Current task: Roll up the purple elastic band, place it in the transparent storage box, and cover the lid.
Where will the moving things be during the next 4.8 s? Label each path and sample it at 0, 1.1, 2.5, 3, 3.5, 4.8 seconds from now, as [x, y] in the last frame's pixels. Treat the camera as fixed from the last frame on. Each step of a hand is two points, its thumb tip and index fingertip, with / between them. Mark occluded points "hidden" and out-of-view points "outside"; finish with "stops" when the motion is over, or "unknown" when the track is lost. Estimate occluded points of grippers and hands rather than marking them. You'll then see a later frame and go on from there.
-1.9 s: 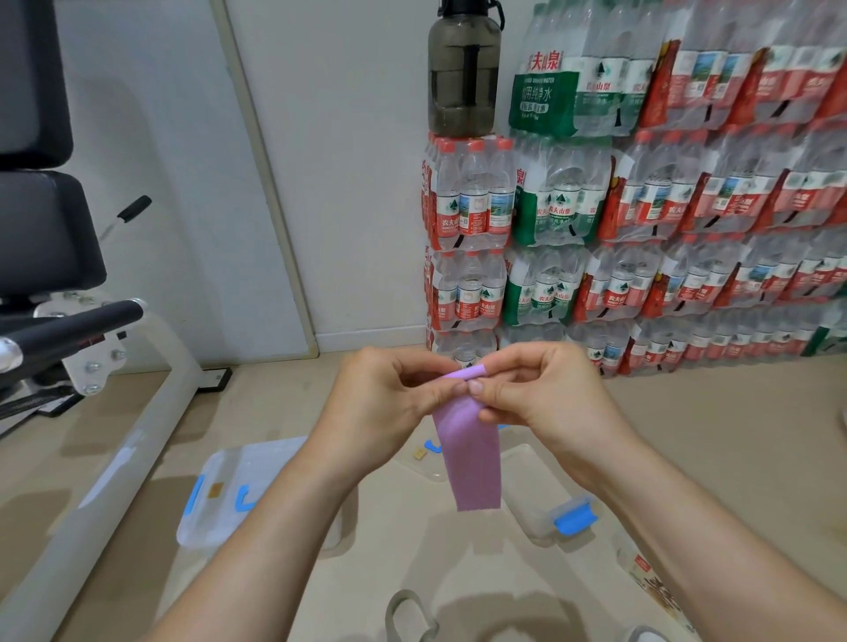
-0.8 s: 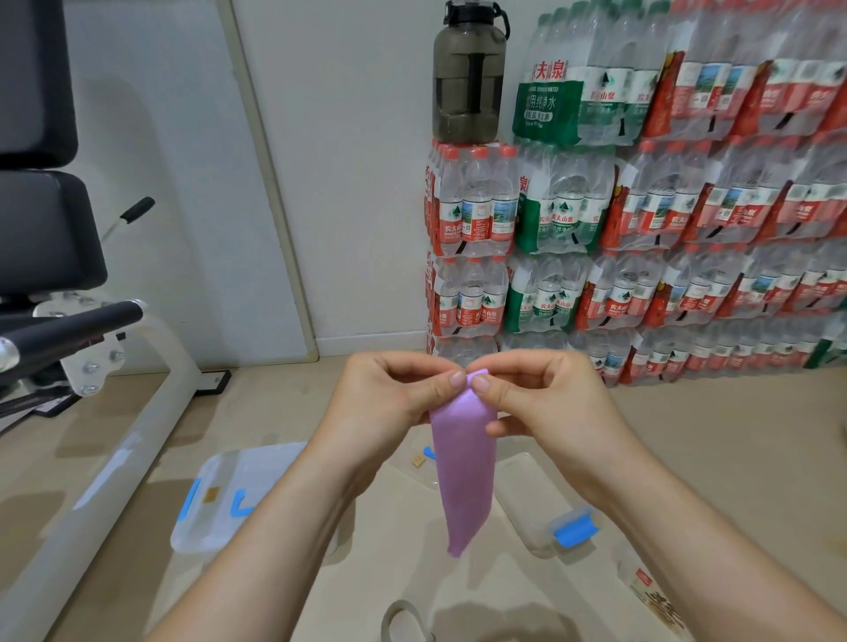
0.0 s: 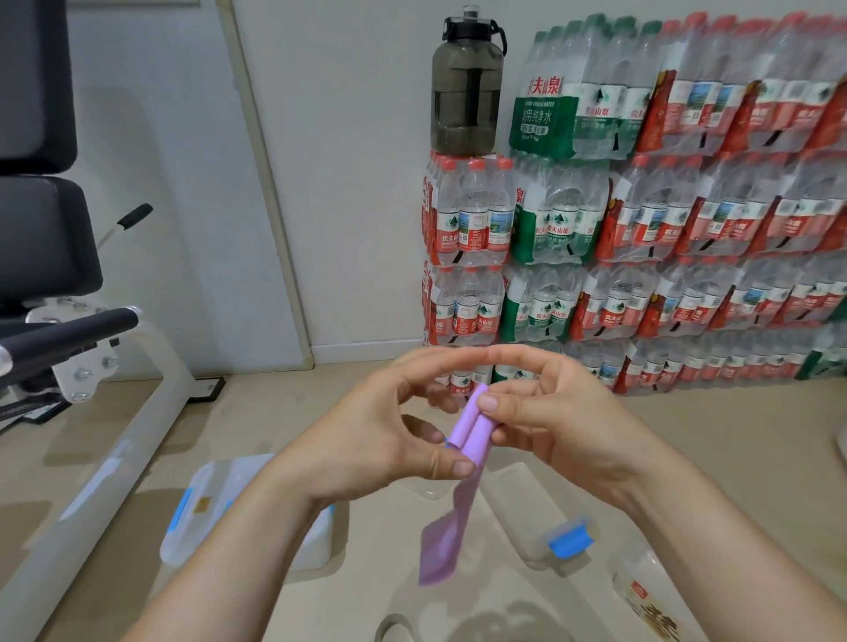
purple elastic band: [463, 483] [486, 495] [473, 456] [484, 421] [477, 451] [473, 458]
left hand: [471, 474]/[501, 359] [470, 449]/[493, 351] [473, 385]/[463, 362] [471, 383]/[472, 378] [465, 381]/[455, 373] [465, 382]/[460, 363]
right hand: [476, 407]/[465, 362] [464, 401]/[456, 377] [498, 369]/[498, 359] [495, 374]/[499, 360] [493, 379]/[494, 368] [480, 393]/[474, 384]

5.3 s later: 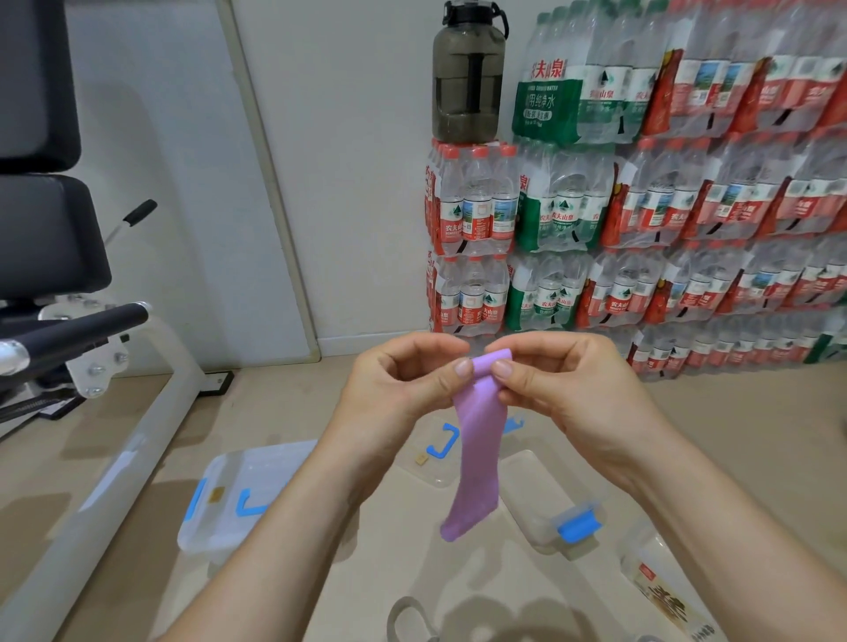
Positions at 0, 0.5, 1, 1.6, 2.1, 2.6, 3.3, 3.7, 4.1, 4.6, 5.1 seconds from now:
purple elastic band: [480, 443] [511, 481] [504, 463] [479, 432] [480, 436] [483, 445] [504, 452] [493, 449] [498, 446] [499, 432] [493, 431]
left hand: [485, 373]/[474, 355] [482, 471]/[512, 385] [446, 456]/[503, 397] [465, 404]/[469, 383] [476, 391]/[476, 370] [473, 394]/[465, 371] [477, 479]/[493, 397] [452, 465]/[474, 390] [468, 452]/[493, 391] [479, 439]/[494, 378] [491, 471]/[507, 384]
right hand: [493, 368]/[482, 355] [491, 402]/[464, 351] [460, 412]/[466, 429] [465, 393]/[453, 396] [476, 387]/[459, 388] [473, 378]/[455, 385] [475, 427]/[473, 440] [486, 438]/[488, 440] [460, 409]/[466, 431] [473, 395]/[469, 419] [473, 402]/[478, 424]

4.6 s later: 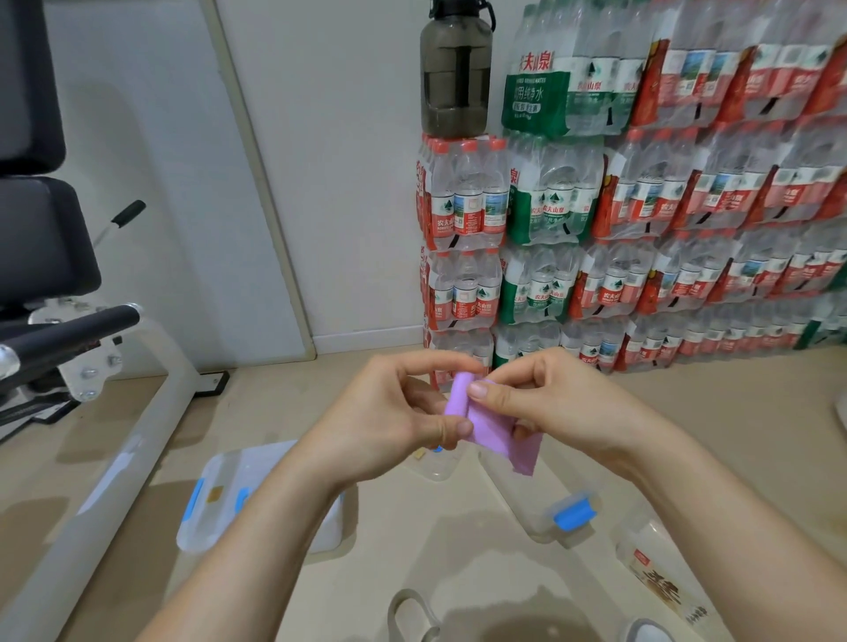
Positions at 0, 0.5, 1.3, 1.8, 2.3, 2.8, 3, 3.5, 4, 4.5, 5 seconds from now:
purple elastic band: [490, 424] [483, 422] [486, 425] [471, 428] [451, 404] [463, 395] [468, 391] [472, 408] [488, 405] [478, 390] [473, 388]
left hand: [471, 431]/[484, 371] [482, 462]/[496, 376] [477, 437]/[485, 367] [458, 428]/[458, 361] [451, 373]/[453, 364] [461, 373]/[430, 345] [463, 388]/[427, 357] [459, 379]/[483, 383] [472, 395]/[467, 394] [461, 384]/[471, 357] [453, 392]/[453, 361]
right hand: [463, 387]/[460, 412] [463, 395]/[469, 416] [464, 399]/[461, 419] [465, 407]/[442, 347] [460, 376]/[455, 359] [472, 364]/[474, 345] [481, 364]/[482, 347] [487, 388]/[465, 375] [487, 399]/[469, 352] [472, 390]/[479, 363] [485, 384]/[497, 372]

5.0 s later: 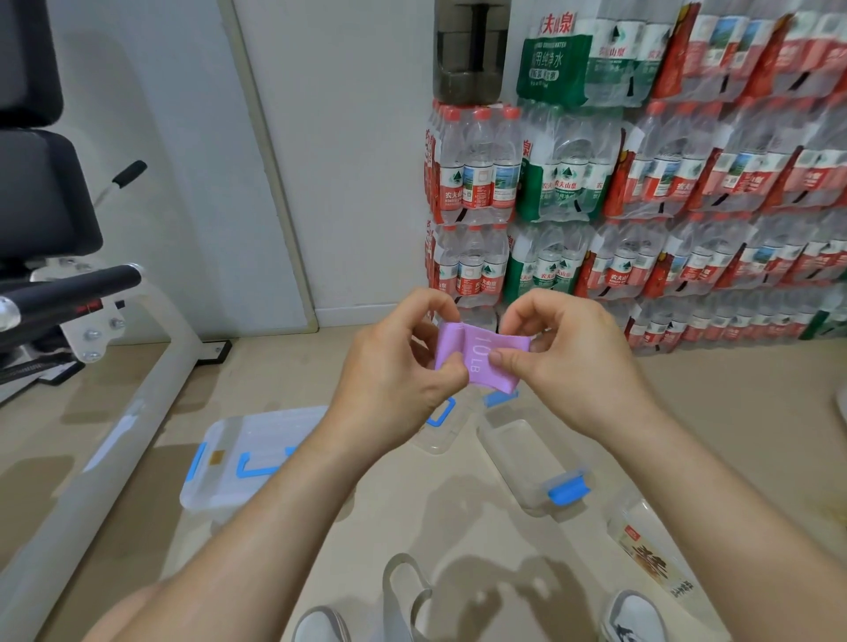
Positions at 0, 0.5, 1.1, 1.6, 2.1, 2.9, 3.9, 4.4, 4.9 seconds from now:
purple elastic band: [478, 356] [478, 357] [458, 366] [476, 359] [460, 351] [447, 342] [835, 516] [619, 421] [585, 442]
left hand: [457, 359]/[459, 327] [456, 367]/[446, 330] [482, 389]/[442, 375] [473, 368]/[465, 356] [472, 366]/[464, 349] [470, 345]/[461, 326] outside [615, 433]/[617, 417] [532, 497]/[528, 483]
right hand: [490, 354]/[503, 341] [497, 362]/[497, 297] [460, 356]/[462, 326] [477, 335]/[479, 325] [481, 350]/[482, 329] [459, 354]/[470, 299] outside [629, 413]/[632, 410] [592, 439]/[588, 436]

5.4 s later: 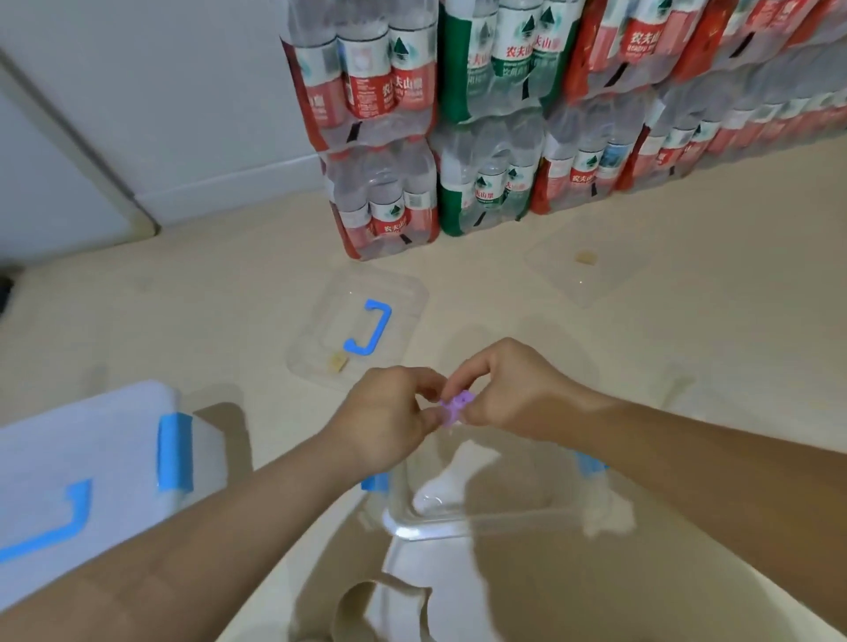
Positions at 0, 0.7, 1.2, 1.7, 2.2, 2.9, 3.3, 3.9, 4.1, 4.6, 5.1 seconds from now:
purple elastic band: [458, 405] [424, 415] [415, 420] stops
transparent storage box with blue latches: [487, 479] [487, 479] [487, 479] [487, 479] [487, 479] [487, 479] [487, 479] [487, 479] [487, 479] [487, 479] [486, 461]
transparent lid with blue handle: [360, 327] [360, 327] [360, 327] [360, 327] [360, 327] [358, 329] [334, 348] [409, 302] [486, 307] [495, 437] [486, 448]
left hand: [454, 405]/[453, 393] [385, 400]/[378, 371] [385, 403]/[382, 378] [382, 401]/[381, 381] [350, 394]/[362, 376] [363, 392]/[353, 349] [367, 407]/[341, 372] [348, 469]/[375, 358] [390, 430]/[388, 350] [405, 471]/[381, 430] [396, 493]/[379, 450]
right hand: [454, 410]/[441, 402] [439, 414]/[426, 412] [415, 422]/[409, 428] [414, 424]/[402, 422] [429, 407]/[417, 406] [396, 334]/[389, 336] [391, 294]/[404, 305] [504, 194]/[507, 182] [614, 261]/[615, 220] [591, 435]/[600, 398] [578, 442]/[584, 422]

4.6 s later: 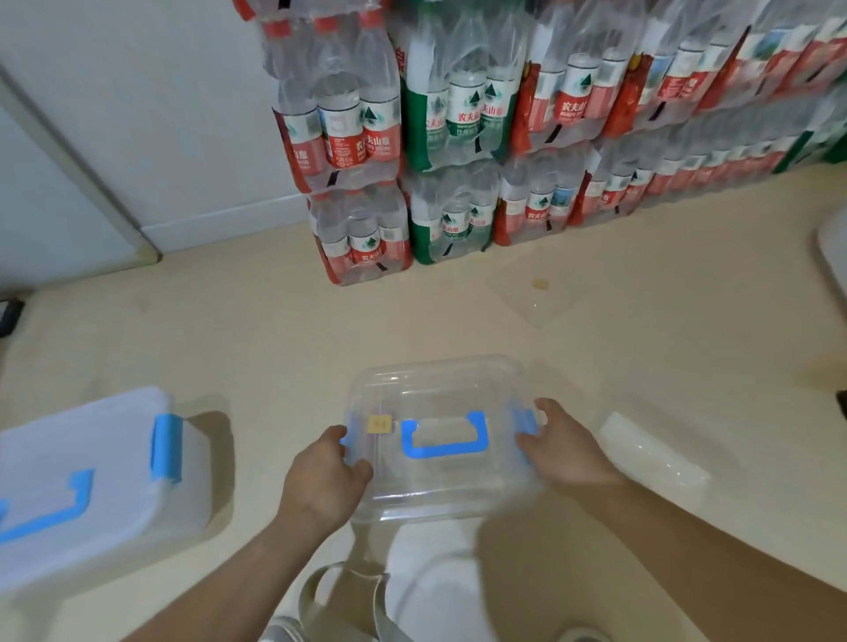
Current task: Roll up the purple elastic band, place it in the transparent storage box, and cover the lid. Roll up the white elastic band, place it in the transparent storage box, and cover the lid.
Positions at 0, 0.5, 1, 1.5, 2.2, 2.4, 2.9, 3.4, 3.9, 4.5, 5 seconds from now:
purple elastic band: [379, 421] [379, 421] [379, 421] [371, 408] [331, 379] [331, 379] hidden hidden hidden hidden hidden
transparent storage box with blue latches: [445, 457] [437, 456] [438, 456] [430, 441] [389, 412] [391, 421] stops
transparent lid with blue handle: [443, 434] [436, 444] [436, 444] [427, 433] [380, 394] [384, 401] stops
white elastic band: [355, 606] [355, 606] [355, 606] [355, 606] [355, 606] outside [354, 433] hidden hidden [585, 415] [535, 555]
left hand: [361, 458]/[345, 426] [355, 480]/[343, 444] [354, 487]/[343, 454] [346, 459]/[339, 428] outside/[401, 596] [372, 584]/[388, 584] unknown
right hand: [519, 429]/[532, 400] [513, 438]/[522, 423] [517, 438]/[518, 445] [503, 436]/[507, 433] [454, 393]/[473, 394] [473, 389]/[478, 366] [296, 567]/[278, 558] unknown

